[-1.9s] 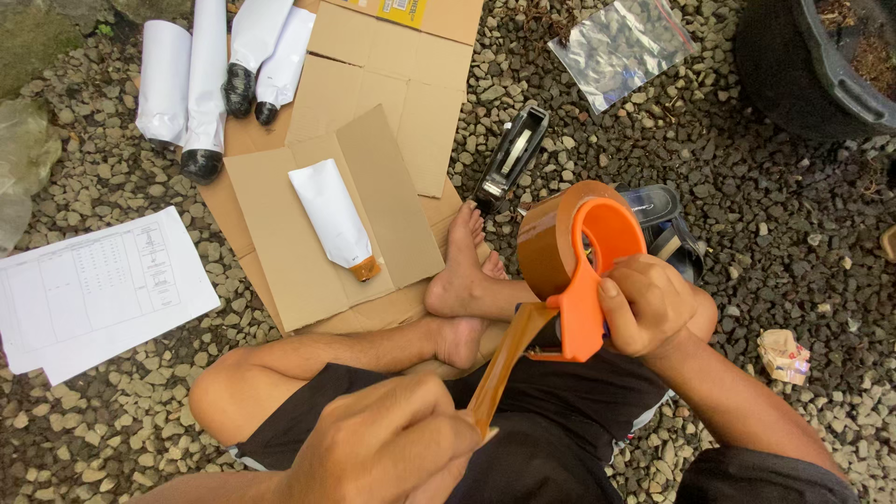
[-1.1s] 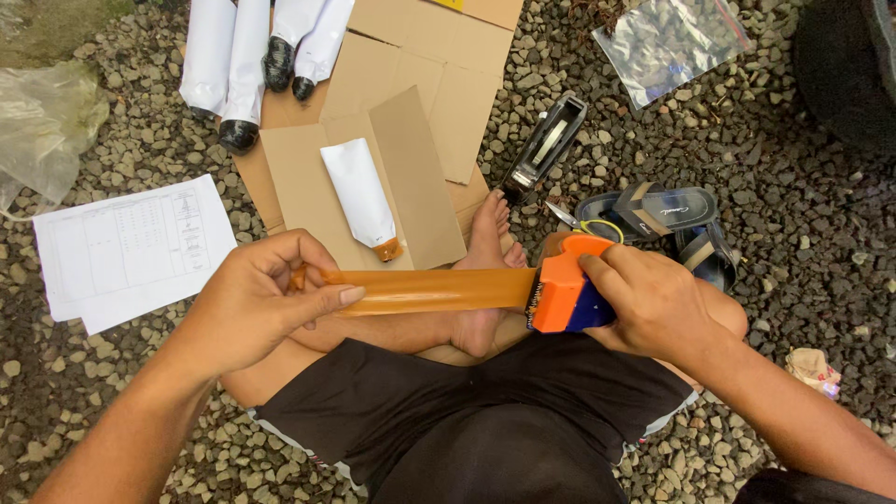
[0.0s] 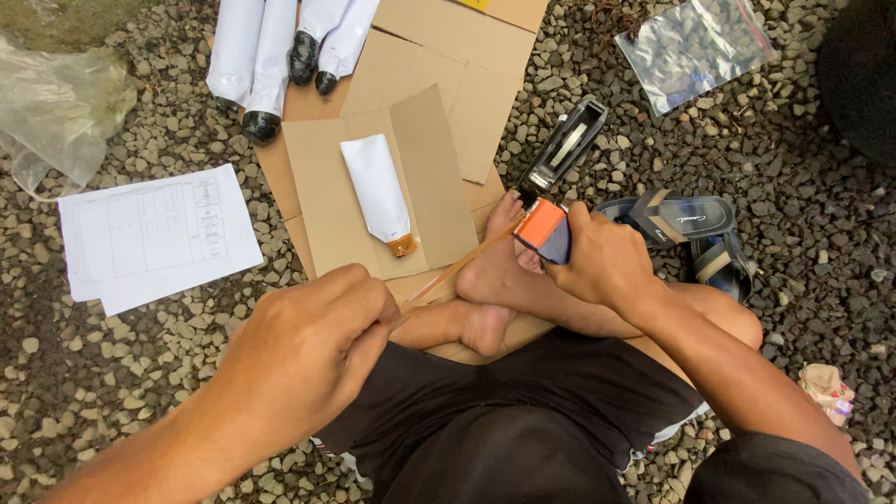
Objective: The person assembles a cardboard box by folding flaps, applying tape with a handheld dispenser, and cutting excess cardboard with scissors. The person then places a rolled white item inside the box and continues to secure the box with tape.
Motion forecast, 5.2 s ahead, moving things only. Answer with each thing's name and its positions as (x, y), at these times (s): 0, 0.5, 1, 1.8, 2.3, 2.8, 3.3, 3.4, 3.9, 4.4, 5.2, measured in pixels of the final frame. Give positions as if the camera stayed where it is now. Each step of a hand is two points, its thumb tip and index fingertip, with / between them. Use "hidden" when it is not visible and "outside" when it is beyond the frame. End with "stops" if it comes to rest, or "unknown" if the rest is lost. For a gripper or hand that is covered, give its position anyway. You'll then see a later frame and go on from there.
orange and blue handheld tape dispenser: (547, 232) (532, 235) (517, 190) (466, 337) (461, 345) stops
strip of brown packing tape: (455, 270) (380, 207) (453, 214) (395, 235) (428, 255) (401, 258) (387, 242) (379, 232) (362, 211) stops
left hand: (387, 330)/(379, 323) (290, 196)/(266, 186) (415, 246)/(418, 236) (320, 214)/(306, 195) (353, 234)/(345, 218) (330, 206)/(320, 200) (340, 194)/(332, 188) (334, 182)/(327, 177) (324, 179)/(310, 166) (330, 186)/(311, 170) (339, 182)/(324, 165)
right hand: (545, 256)/(580, 227) (529, 257)/(556, 218) (530, 219)/(552, 190) (459, 373)/(452, 333) (459, 305)/(478, 257) (478, 310)/(479, 315) (430, 279)/(435, 287) (423, 268)/(429, 277) (394, 233)/(415, 252) (395, 231)/(418, 246) (399, 229)/(417, 243)

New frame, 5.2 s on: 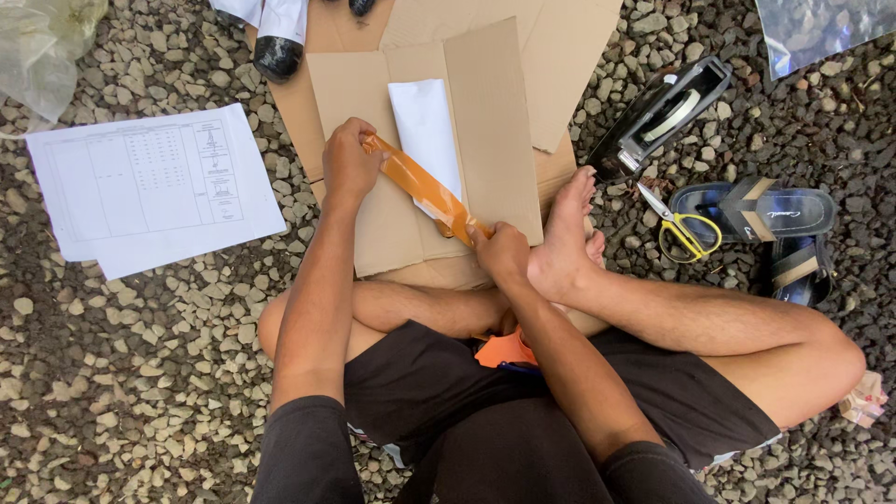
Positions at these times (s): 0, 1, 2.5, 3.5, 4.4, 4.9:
strip of brown packing tape: (423, 186) (422, 187) (417, 184) (388, 158) stops
left hand: (388, 152)/(371, 128) (394, 149)/(377, 129) (388, 151)/(373, 129) (388, 143)/(380, 121) (396, 139)/(382, 110) (391, 135)/(390, 108)
right hand: (463, 220)/(481, 236) (456, 218)/(478, 240) (408, 251)/(457, 201) (398, 202)/(376, 159) stops

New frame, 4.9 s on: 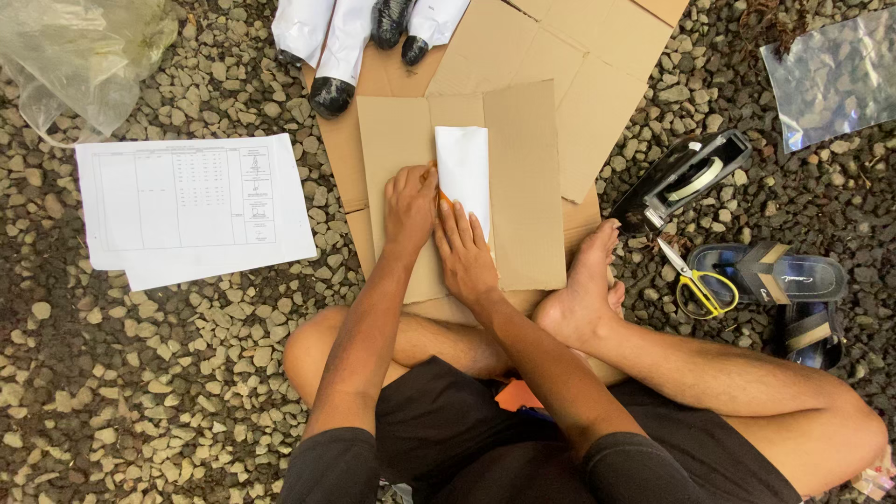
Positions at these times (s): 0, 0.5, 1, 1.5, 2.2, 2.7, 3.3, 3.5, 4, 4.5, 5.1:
strip of brown packing tape: (440, 197) (459, 225) (464, 231) (464, 230) (465, 231) (468, 230) (474, 234) (469, 230) (467, 234) (471, 230) hidden
left hand: (438, 178)/(440, 153) (440, 191)/(433, 154) (443, 197)/(436, 159) (433, 169)/(425, 162) (433, 185)/(440, 175) (440, 196)/(447, 178) (466, 210)/(445, 181) (482, 216)/(446, 184) (413, 236)/(373, 216) (475, 230)/(454, 198) (490, 229)/(457, 194)
right hand: (442, 239)/(426, 194) (470, 289)/(470, 240) (463, 312)/(486, 254) (462, 311)/(485, 251) (485, 306)/(494, 260) (493, 293)/(496, 252) (480, 300)/(504, 243) (471, 305)/(502, 243) (556, 252)/(587, 217) (484, 269)/(499, 222) (488, 282)/(487, 237)

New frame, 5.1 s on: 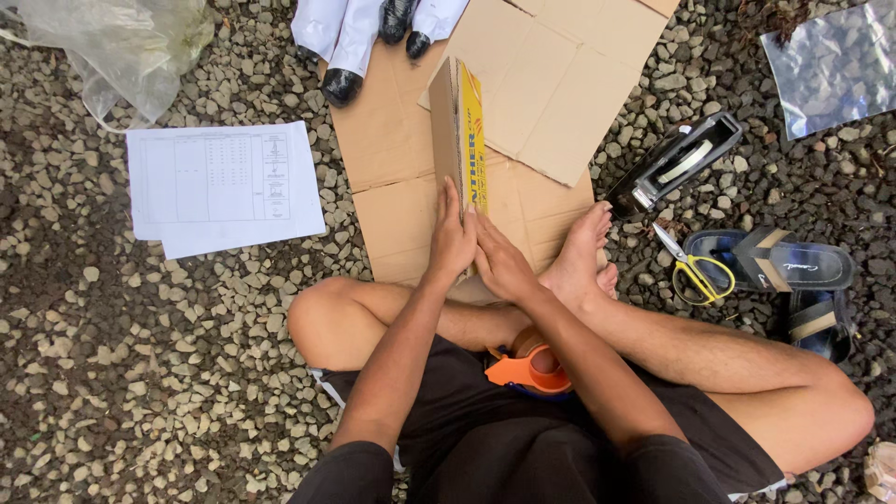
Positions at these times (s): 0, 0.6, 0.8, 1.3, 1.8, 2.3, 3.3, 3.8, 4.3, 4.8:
orange and blue handheld tape dispenser: (532, 368) (543, 362) (551, 358) (561, 304) (552, 270) (563, 248) (530, 249) (532, 247) (532, 244) (538, 248)
creased cardboard piece with yellow printed side: (459, 157) (500, 191) (505, 211) (507, 217) (516, 225) stops
left hand: (473, 200)/(444, 168) (482, 231)/(468, 191) (475, 245)/(472, 205) (483, 253)/(485, 212) (485, 264)/(518, 223) (508, 225)/(523, 204) (508, 214)/(521, 221) (511, 203)/(510, 217) (503, 217)/(495, 202) (487, 239)/(510, 223)
right hand: (466, 244)/(466, 203) (527, 395)/(545, 374) (553, 386)/(562, 375) (544, 340)/(560, 291) (541, 299)/(550, 270) (552, 279)/(563, 249) (524, 285)/(547, 251) (523, 283)/(549, 266) (525, 276)/(553, 258) (529, 277)/(558, 263)

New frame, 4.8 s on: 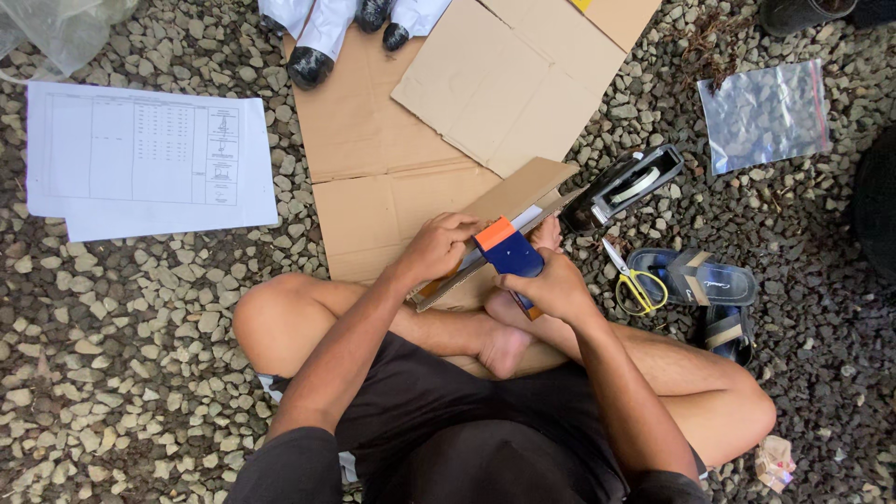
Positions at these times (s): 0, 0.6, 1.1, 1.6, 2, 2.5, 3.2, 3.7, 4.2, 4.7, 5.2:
orange and blue handheld tape dispenser: (510, 253) (508, 252) (483, 228) (477, 221) (478, 221) (484, 208) (470, 217) (488, 195) (484, 195) (487, 196) (491, 199)
creased cardboard piece with yellow printed side: (483, 228) (479, 230) (462, 205) (461, 203) (462, 202) (467, 195) (465, 176) (471, 187) stops
white paper-wrapped roll with brown taped tip: (472, 253) (526, 217) hidden hidden hidden hidden hidden hidden hidden hidden hidden
left hand: (460, 241)/(483, 226) (475, 277)/(476, 222) (439, 224)/(446, 188) (441, 214)/(443, 183) (441, 215)/(447, 185) (448, 208)/(453, 179) (443, 222)/(442, 195) (468, 214)/(451, 185) (465, 221)/(449, 183) (467, 220)/(448, 185) (471, 213)/(445, 185)
right hand: (502, 281)/(528, 270) (504, 283)/(526, 269) (472, 261)/(498, 246) (461, 246)/(482, 234) (462, 246)/(484, 234) (476, 232)/(491, 222) (460, 251)/(486, 229) (492, 226)/(504, 209) stops

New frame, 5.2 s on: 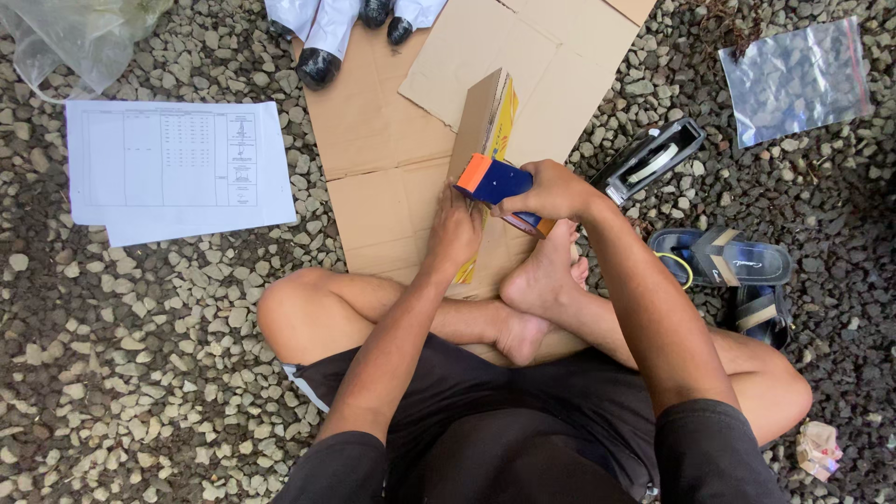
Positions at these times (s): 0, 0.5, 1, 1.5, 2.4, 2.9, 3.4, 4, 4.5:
orange and blue handheld tape dispenser: (497, 185) (498, 187) (502, 188) (514, 192) (517, 195) (517, 194) (526, 200) (533, 206) (534, 208)
creased cardboard piece with yellow printed side: (476, 176) (475, 175) (477, 175) (486, 176) (484, 180) (484, 182) (482, 191) stops
left hand: (480, 200)/(453, 173) (477, 195)/(467, 156) (476, 195)/(464, 154) (482, 195)/(471, 156) (480, 189)/(482, 146) (514, 145)/(500, 84) (504, 159)/(494, 99) (514, 152)/(486, 113) (498, 215)/(478, 179)
right hand: (500, 214)/(515, 196) (504, 218)/(519, 200) (508, 221)/(520, 192) (521, 226)/(537, 188) (522, 226)/(532, 193) (527, 223)/(535, 188) (541, 229)/(544, 196) (548, 234)/(562, 204) (544, 237)/(563, 211)

